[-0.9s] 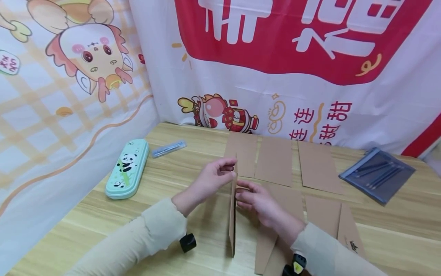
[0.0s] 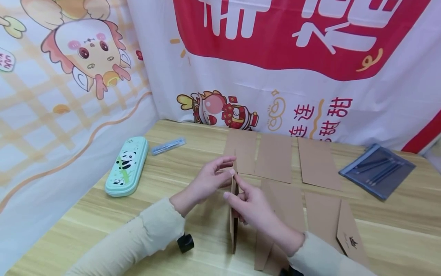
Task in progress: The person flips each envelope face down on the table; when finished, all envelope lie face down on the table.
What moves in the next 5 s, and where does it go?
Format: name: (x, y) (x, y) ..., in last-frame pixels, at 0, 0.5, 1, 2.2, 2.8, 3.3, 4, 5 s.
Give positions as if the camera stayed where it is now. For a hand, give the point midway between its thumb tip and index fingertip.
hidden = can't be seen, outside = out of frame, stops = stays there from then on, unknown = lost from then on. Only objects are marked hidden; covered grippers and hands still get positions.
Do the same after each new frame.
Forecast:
brown paper envelope: (234, 211) (237, 207) (238, 193) (230, 193) (228, 203) (227, 207) (226, 211) (227, 213)
left hand: (232, 163) (231, 167) (221, 171) (209, 181) (207, 194) (206, 197) (206, 201) (250, 187)
right hand: (225, 182) (232, 184) (248, 180) (247, 190) (244, 203) (244, 206) (243, 211) (285, 193)

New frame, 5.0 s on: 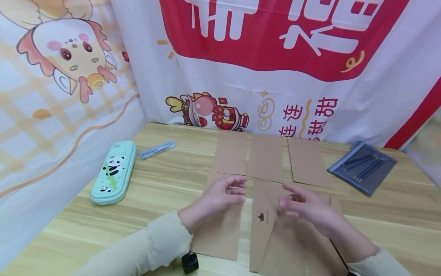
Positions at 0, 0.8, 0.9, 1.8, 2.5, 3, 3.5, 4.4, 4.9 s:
brown paper envelope: (275, 225) (275, 225) (275, 225) (263, 222) (247, 216) (243, 214) (252, 215) (262, 212) (261, 212)
left hand: (242, 189) (255, 200) (255, 200) (245, 192) (232, 187) (230, 182) (249, 179) (263, 179) (263, 179)
right hand: (277, 193) (292, 202) (292, 202) (281, 201) (261, 199) (252, 199) (254, 199) (270, 187) (258, 192)

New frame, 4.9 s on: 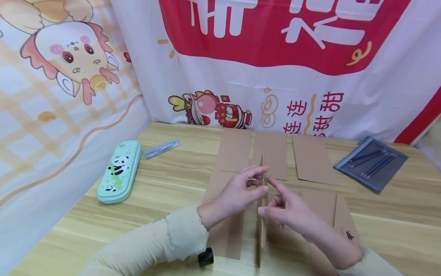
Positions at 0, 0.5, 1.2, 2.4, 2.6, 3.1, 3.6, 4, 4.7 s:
brown paper envelope: (262, 212) (261, 211) (263, 204) (269, 198) (272, 204) (273, 219) stops
left hand: (265, 177) (262, 177) (265, 177) (242, 186) (244, 190) (246, 204) (246, 209) (246, 210) (252, 204)
right hand: (260, 191) (257, 191) (277, 192) (288, 192) (288, 196) (285, 210) (284, 215) (283, 216) (288, 209)

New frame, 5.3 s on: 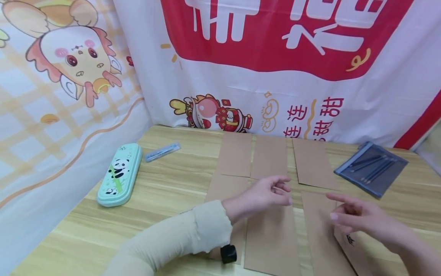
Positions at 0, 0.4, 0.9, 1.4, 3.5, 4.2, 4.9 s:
brown paper envelope: (333, 236) (333, 236) (333, 236) (335, 236) (335, 229) stops
left hand: (289, 189) (302, 196) (305, 201) (306, 196) (331, 182) (330, 181) (325, 183)
right hand: (323, 204) (363, 206) (359, 209) (357, 208) (335, 197) (325, 189) (326, 192)

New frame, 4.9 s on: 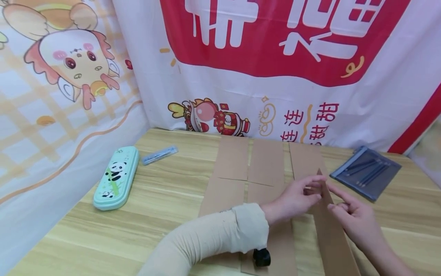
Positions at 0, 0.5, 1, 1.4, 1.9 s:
brown paper envelope: (333, 229) (335, 225) (337, 211) (336, 216) (333, 231)
left hand: (321, 186) (304, 187) (300, 188) (297, 190) (297, 206)
right hand: (323, 194) (340, 190) (354, 185) (348, 194) (347, 214)

